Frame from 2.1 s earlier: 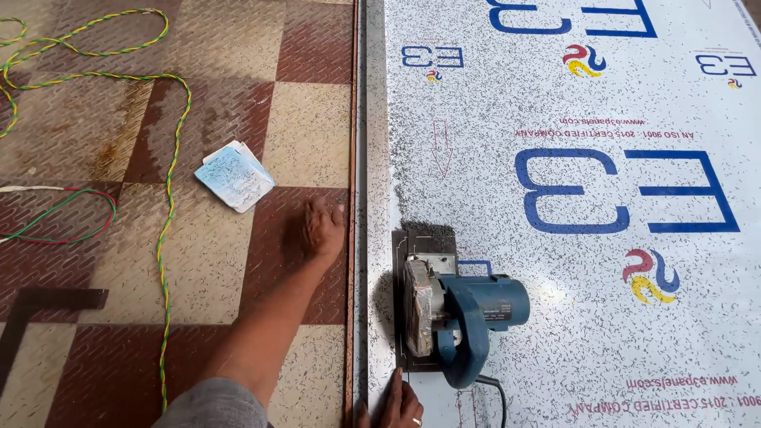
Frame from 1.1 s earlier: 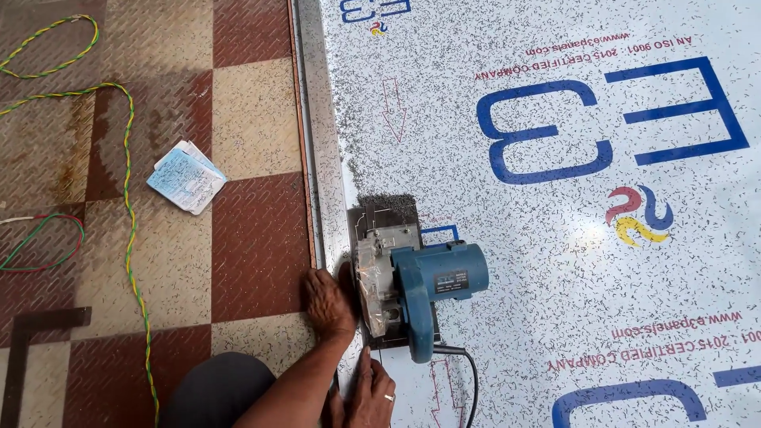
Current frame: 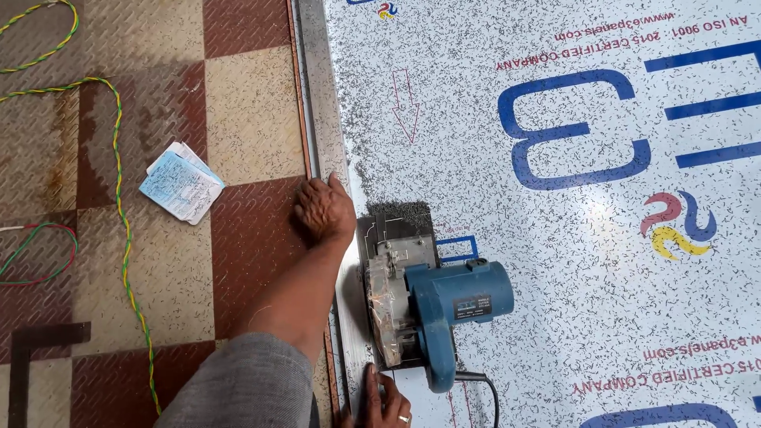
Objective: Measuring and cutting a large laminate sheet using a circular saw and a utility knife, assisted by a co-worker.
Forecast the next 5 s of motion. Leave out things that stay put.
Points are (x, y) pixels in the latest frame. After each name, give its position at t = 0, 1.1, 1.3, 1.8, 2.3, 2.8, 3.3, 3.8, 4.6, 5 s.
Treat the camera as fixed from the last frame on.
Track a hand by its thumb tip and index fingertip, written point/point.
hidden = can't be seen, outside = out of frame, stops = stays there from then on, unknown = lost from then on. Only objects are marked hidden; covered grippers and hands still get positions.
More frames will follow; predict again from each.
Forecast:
blue circular saw: (429, 301) (425, 301) (425, 299) (425, 295) (420, 280) (415, 248) (407, 207) (399, 172) (390, 120) (388, 107)
left hand: (333, 175)/(320, 188) (327, 178)/(320, 188) (327, 179)/(319, 190) (328, 180)/(321, 190) (327, 181)/(320, 191) (328, 181)/(318, 193) (331, 182)/(319, 195) (323, 194)/(319, 192) (325, 181)/(321, 194) (324, 183)/(319, 197)
right hand: (351, 403)/(373, 370) (406, 352)/(417, 347) (411, 348)/(419, 350) (412, 344)/(420, 348) (405, 325)/(415, 330) (400, 283)/(409, 286) (389, 233)/(396, 238) (378, 186)/(383, 193) (367, 119)/(373, 131) (364, 102)/(374, 116)

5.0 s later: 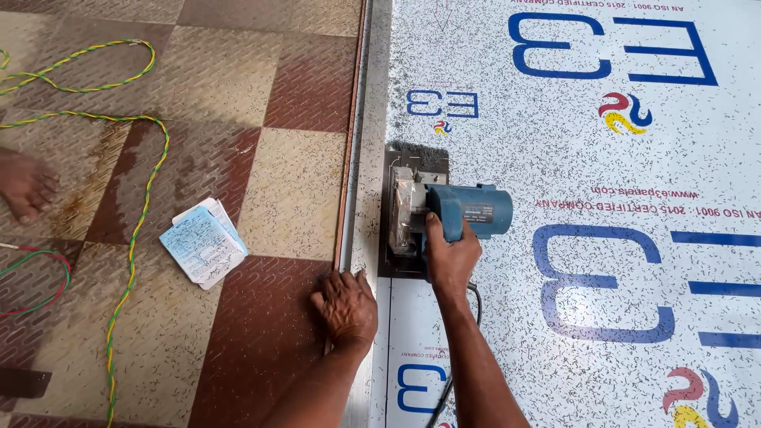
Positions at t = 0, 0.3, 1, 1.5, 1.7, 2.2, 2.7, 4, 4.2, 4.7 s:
blue circular saw: (441, 214) (441, 207) (442, 200) (439, 188) (443, 174) (444, 151) (443, 109) (439, 32) (439, 22) outside
left hand: (363, 273)/(352, 283) (363, 273)/(354, 287) (363, 271)/(354, 283) (369, 127)/(360, 133) (372, 115)/(363, 125) (372, 122)/(363, 134) (376, 118)/(365, 117) (376, 114)/(357, 108) (377, 116)/(358, 110) (376, 123)/(357, 116)
right hand: (431, 215)/(433, 227) (431, 212)/(435, 219) (432, 203)/(434, 214) (432, 202)/(434, 209) (435, 196)/(438, 204) (437, 173)/(439, 181) (436, 127)/(438, 138) (433, 37)/(435, 51) (434, 25)/(435, 41) outside/(434, 15)

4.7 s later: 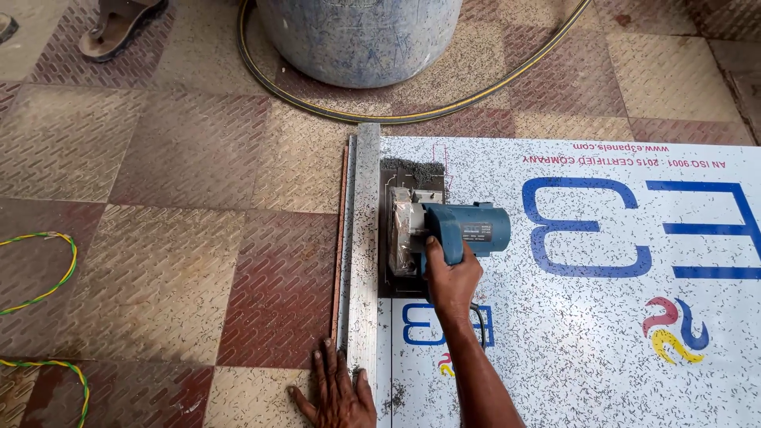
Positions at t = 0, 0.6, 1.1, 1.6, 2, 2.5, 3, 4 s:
blue circular saw: (439, 229) (427, 185) (421, 165) (417, 162) (411, 161) (404, 152) (399, 138) (409, 135)
right hand: (431, 239)/(432, 248) (427, 186)/(428, 198) (425, 160)/(426, 170) (423, 151)/(425, 164) (424, 150)/(425, 165) (419, 139)/(422, 155) (418, 123)/(420, 140) (420, 120)/(423, 132)

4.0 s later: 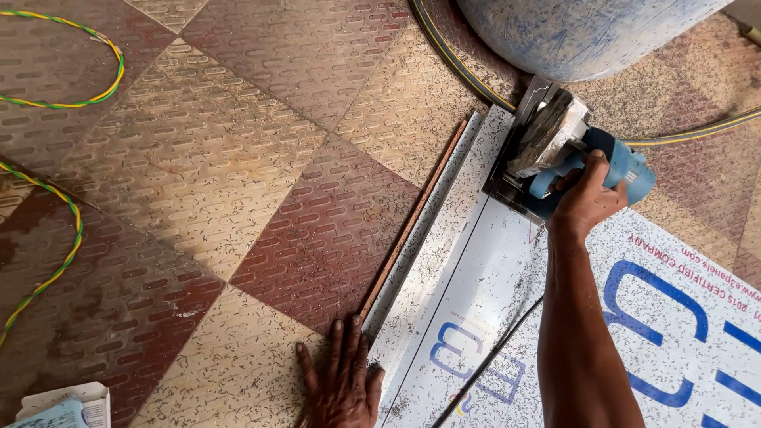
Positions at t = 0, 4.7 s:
blue circular saw: (571, 158) outside
left hand: (382, 369)/(361, 331) outside

